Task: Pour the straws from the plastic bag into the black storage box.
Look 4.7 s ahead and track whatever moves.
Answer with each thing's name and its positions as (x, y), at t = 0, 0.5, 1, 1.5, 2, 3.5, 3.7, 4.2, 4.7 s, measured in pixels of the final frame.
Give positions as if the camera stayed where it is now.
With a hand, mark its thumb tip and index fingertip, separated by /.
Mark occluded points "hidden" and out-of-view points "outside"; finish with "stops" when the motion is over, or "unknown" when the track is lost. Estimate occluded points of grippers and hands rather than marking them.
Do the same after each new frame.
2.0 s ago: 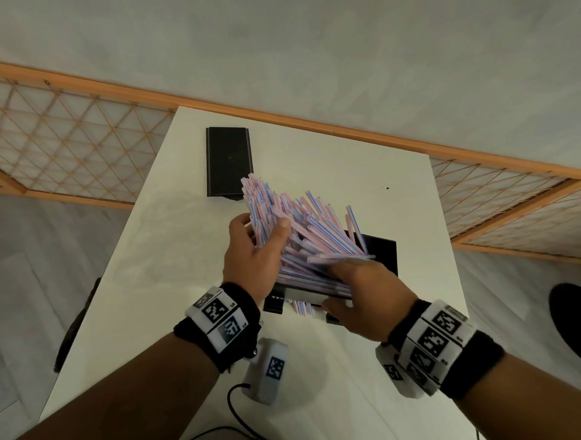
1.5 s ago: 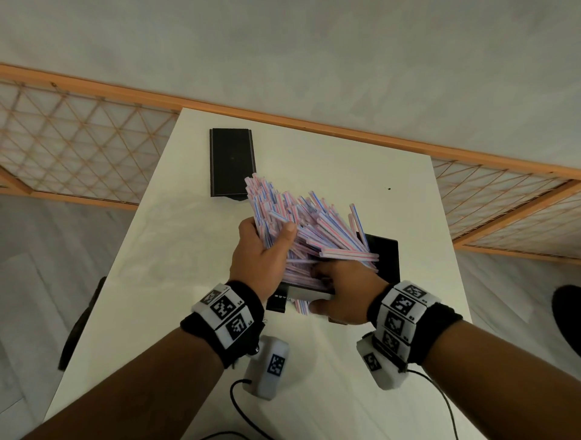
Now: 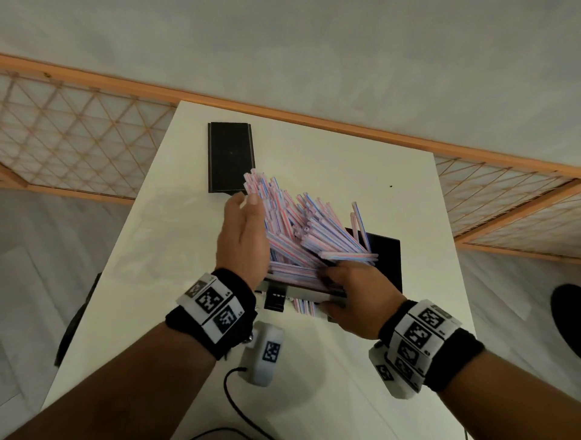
left hand: (253, 192)/(251, 190) (280, 203)/(263, 193) (299, 219)/(267, 207) (304, 224)/(262, 205) (290, 227)/(261, 214) (306, 235)/(263, 215) (303, 223)/(264, 203) (284, 213)/(243, 192) (358, 317)/(355, 285)
right hand: (321, 306)/(322, 291) (294, 306)/(307, 284) (279, 296)/(287, 275) (275, 295)/(290, 267) (320, 313)/(324, 300) (290, 297)/(299, 254) (276, 294)/(293, 255) (334, 309)/(334, 297) (347, 268)/(347, 228)

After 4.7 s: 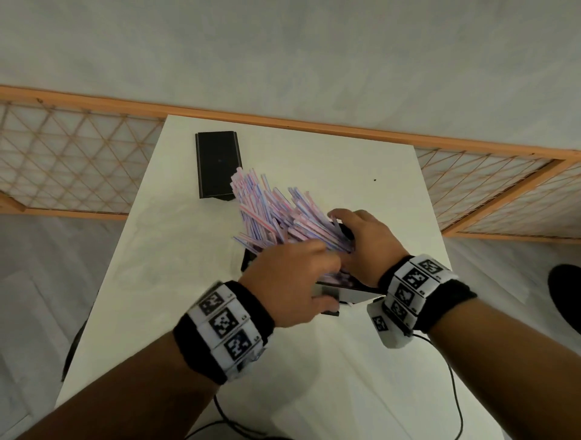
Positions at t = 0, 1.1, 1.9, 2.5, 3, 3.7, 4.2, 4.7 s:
bunch of pink and blue striped straws: (287, 220) (277, 229) (276, 229) (277, 230) (277, 229) (275, 224) (278, 224) (280, 229)
left hand: (340, 295)/(337, 268) (273, 208)/(257, 205) (237, 178)/(234, 183) (239, 190)/(232, 203) (253, 206)/(232, 206) (267, 211)/(234, 203) (280, 226)/(238, 205) (256, 208)/(243, 207)
right hand: (332, 256)/(329, 218) (286, 269)/(307, 238) (301, 270)/(322, 233) (302, 296)/(319, 278) (294, 294)/(310, 279) (279, 296)/(277, 262) (282, 279)/(298, 266) (293, 291)/(311, 282)

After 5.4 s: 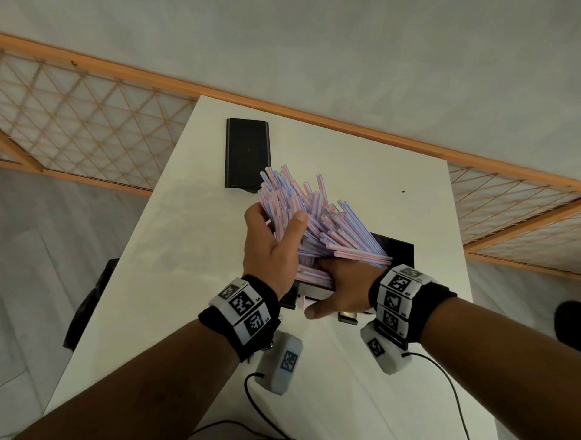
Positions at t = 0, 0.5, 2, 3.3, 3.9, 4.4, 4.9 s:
bunch of pink and blue striped straws: (313, 227) (312, 228) (317, 236) (320, 238) stops
left hand: (302, 213)/(277, 204) (304, 216)/(279, 207) (314, 214)/(290, 212) (311, 216)/(294, 222) (312, 214)/(297, 211) (298, 209)/(295, 214) (299, 200)/(275, 216)
right hand: (303, 313)/(313, 280) (301, 307)/(307, 279) (314, 313)/(315, 284) (323, 311)/(327, 281) (318, 312)/(331, 281) (309, 306)/(322, 286) (343, 278)/(357, 249)

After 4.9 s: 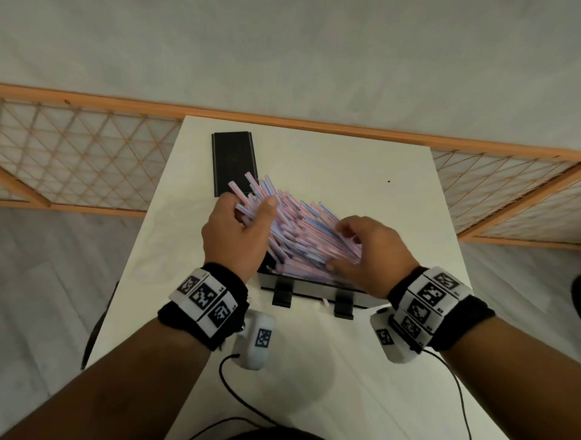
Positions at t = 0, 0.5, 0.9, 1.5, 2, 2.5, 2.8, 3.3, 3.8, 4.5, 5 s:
bunch of pink and blue striped straws: (298, 233) (301, 233) (302, 229) (299, 228) (298, 231) (303, 237) (301, 236) (302, 232) (302, 228) (301, 231) (308, 259)
left hand: (272, 196)/(253, 213) (289, 208)/(265, 209) (270, 203)/(242, 199) (269, 196)/(264, 200) (242, 184)/(244, 193) (245, 200)/(258, 197) (247, 200)/(247, 197) (241, 194)/(252, 203) (244, 205)/(264, 205) (273, 236)/(265, 237) (340, 155)/(330, 157)
right hand: (327, 266)/(337, 237) (312, 297)/(323, 275) (297, 290)/(315, 274) (287, 296)/(294, 263) (291, 282)/(312, 261) (343, 293)/(361, 285) (334, 293)/(341, 271) (294, 281)/(318, 275) (282, 281)/(305, 260) (315, 270)/(330, 266) (304, 211)/(299, 223)

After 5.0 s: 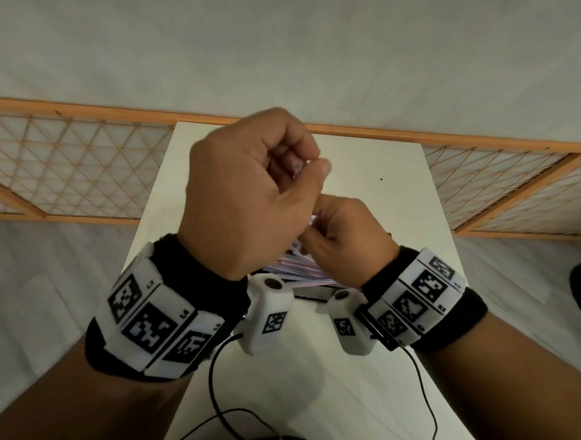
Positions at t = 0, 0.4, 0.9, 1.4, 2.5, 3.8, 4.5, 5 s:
bunch of pink and blue striped straws: (295, 259) (291, 235) (296, 233) (295, 231) (296, 229) (299, 234) (298, 229) (293, 236)
left hand: (320, 155)/(310, 157) (237, 166)/(229, 173) (250, 198)/(246, 209) (258, 202)/(250, 211) (273, 203)/(261, 207) (267, 210)/(252, 210) (243, 198)/(234, 195) (234, 194)/(231, 195)
right hand: (290, 212)/(288, 224) (320, 253)/(335, 259) (302, 291)/(314, 277) (280, 296)/(289, 273) (279, 289)/(284, 255) (300, 290)/(301, 265) (273, 292)/(286, 274) (306, 299)/(317, 276)

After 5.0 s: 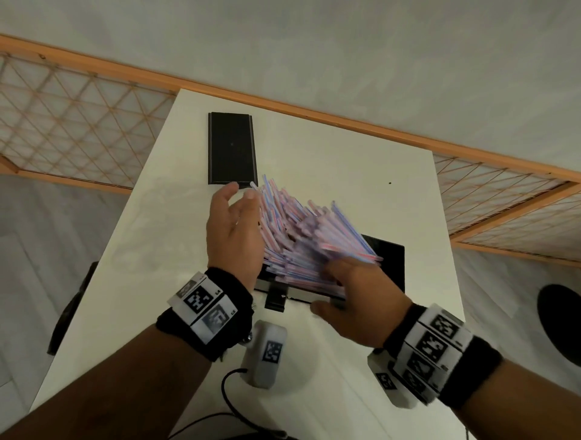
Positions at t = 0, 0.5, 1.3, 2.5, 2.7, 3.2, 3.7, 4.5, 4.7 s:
bunch of pink and blue striped straws: (307, 239) (313, 235) (310, 228) (312, 232) (313, 228) (315, 232) (313, 235) (313, 228) (310, 229)
left hand: (251, 186)/(242, 185) (255, 198)/(267, 212) (255, 195)/(264, 196) (291, 213)/(273, 211) (298, 220)/(283, 216) (274, 200)/(231, 184) (265, 194)/(265, 196) (278, 202)/(251, 193) (279, 204)/(252, 196)
right hand: (312, 307)/(323, 282) (289, 303)/(298, 279) (271, 298)/(293, 285) (289, 310)/(293, 272) (285, 310)/(292, 278) (290, 307)/(324, 291) (307, 305)/(316, 285) (258, 289)/(274, 268) (257, 301)/(274, 253)

